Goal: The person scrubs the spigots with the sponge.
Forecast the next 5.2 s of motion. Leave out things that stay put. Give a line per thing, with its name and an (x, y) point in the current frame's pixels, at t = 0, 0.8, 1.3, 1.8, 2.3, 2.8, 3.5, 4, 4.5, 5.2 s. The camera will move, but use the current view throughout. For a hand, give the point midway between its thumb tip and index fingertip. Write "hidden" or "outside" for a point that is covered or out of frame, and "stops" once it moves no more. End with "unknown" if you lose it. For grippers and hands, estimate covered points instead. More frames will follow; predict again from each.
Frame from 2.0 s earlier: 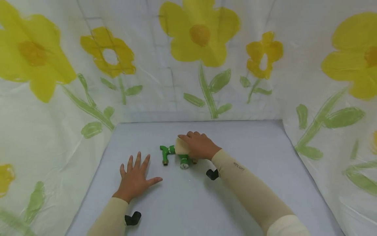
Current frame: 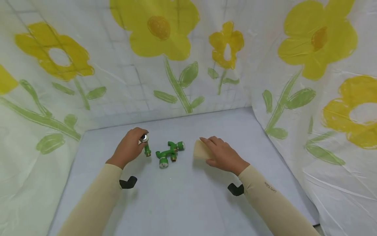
beige sponge: (201, 150) (180, 154) (183, 149) (189, 139) (178, 155) (173, 164) (183, 140) (180, 148) (178, 157) (182, 145)
green spigot: (146, 144) (174, 140) (173, 145) (179, 149) (174, 144) (175, 143) (174, 148) (170, 143) stops
left hand: (144, 139) (168, 144) (169, 146) (171, 147) (168, 146) (167, 145) (167, 145) (166, 144) stops
right hand: (201, 150) (180, 155) (182, 150) (187, 142) (179, 154) (175, 160) (182, 143) (180, 149) (180, 153) (183, 146)

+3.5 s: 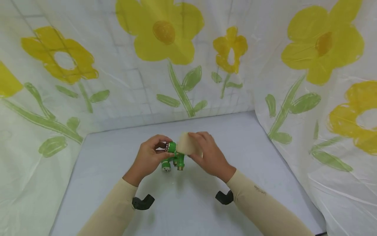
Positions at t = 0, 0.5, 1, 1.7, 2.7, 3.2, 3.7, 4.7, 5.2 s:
beige sponge: (186, 144) (183, 152) (181, 161) (185, 149) (190, 139) (183, 150) (180, 156) (181, 152) (179, 152)
green spigot: (177, 151) (173, 146) (176, 144) (174, 146) (177, 149) (170, 145) (168, 145) (170, 144) (171, 143)
left hand: (170, 149) (169, 148) (168, 146) (169, 146) (168, 147) (165, 146) (162, 146) (162, 142) (165, 144)
right hand: (185, 147) (183, 153) (183, 157) (186, 150) (189, 141) (183, 150) (178, 157) (181, 149) (181, 149)

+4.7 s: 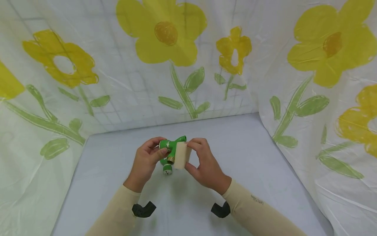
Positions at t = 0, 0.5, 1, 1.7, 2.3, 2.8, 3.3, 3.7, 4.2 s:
beige sponge: (182, 155) (180, 156) (185, 151) (190, 149) (190, 147) (188, 148) (185, 143) (188, 145) (187, 152)
green spigot: (171, 147) (172, 146) (173, 145) (178, 146) (178, 142) (177, 143) (176, 152) (177, 146) (177, 142)
left hand: (164, 145) (166, 147) (169, 147) (174, 149) (173, 150) (172, 150) (173, 153) (174, 154) (171, 149)
right hand: (183, 153) (183, 153) (186, 150) (189, 149) (190, 149) (188, 149) (186, 146) (188, 147) (188, 152)

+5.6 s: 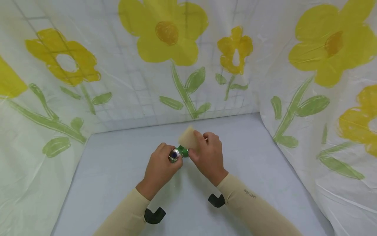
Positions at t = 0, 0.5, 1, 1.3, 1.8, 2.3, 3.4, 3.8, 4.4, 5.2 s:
beige sponge: (188, 138) (183, 145) (185, 144) (193, 138) (184, 155) (185, 155) (190, 152) (186, 151) (182, 152) (192, 150)
green spigot: (181, 152) (177, 156) (177, 155) (182, 151) (174, 144) (173, 148) (174, 152) (171, 159) (168, 160) (177, 156)
left hand: (175, 156) (176, 159) (175, 159) (174, 155) (166, 148) (170, 147) (173, 156) (175, 160) stops
right hand: (190, 141) (187, 146) (189, 144) (193, 140) (185, 157) (188, 157) (189, 154) (186, 152) (184, 152) (191, 150)

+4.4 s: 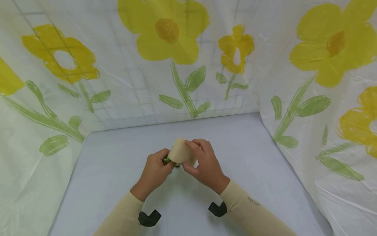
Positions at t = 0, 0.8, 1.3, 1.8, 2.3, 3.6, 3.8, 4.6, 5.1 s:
beige sponge: (181, 152) (192, 150) (193, 150) (192, 151) (190, 151) (183, 156) (182, 158) (186, 156) (183, 164)
green spigot: (167, 159) (177, 155) (178, 157) (177, 158) (176, 158) (171, 157) (171, 156) stops
left hand: (174, 159) (173, 160) (174, 162) (173, 163) (173, 162) (166, 154) (167, 155) (165, 152) (163, 148)
right hand: (184, 152) (191, 150) (193, 151) (192, 152) (191, 152) (185, 157) (183, 158) (184, 159) (181, 165)

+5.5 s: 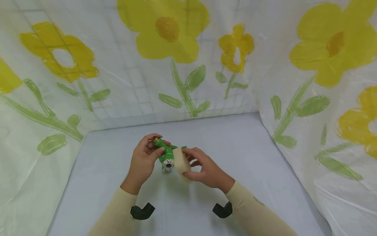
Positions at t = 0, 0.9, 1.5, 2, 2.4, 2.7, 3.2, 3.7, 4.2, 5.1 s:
beige sponge: (181, 163) (177, 157) (179, 155) (180, 155) (177, 158) (184, 151) (184, 151) (188, 149) (197, 152) (203, 151)
green spigot: (166, 153) (162, 147) (162, 150) (163, 154) (161, 156) (164, 157) (165, 157) (159, 158) (139, 174) (137, 181)
left hand: (161, 144) (162, 146) (163, 146) (162, 146) (160, 145) (162, 145) (162, 145) (155, 146) (142, 164) (158, 158)
right hand: (179, 162) (178, 158) (179, 156) (178, 156) (178, 159) (181, 154) (181, 155) (185, 150) (195, 153) (202, 153)

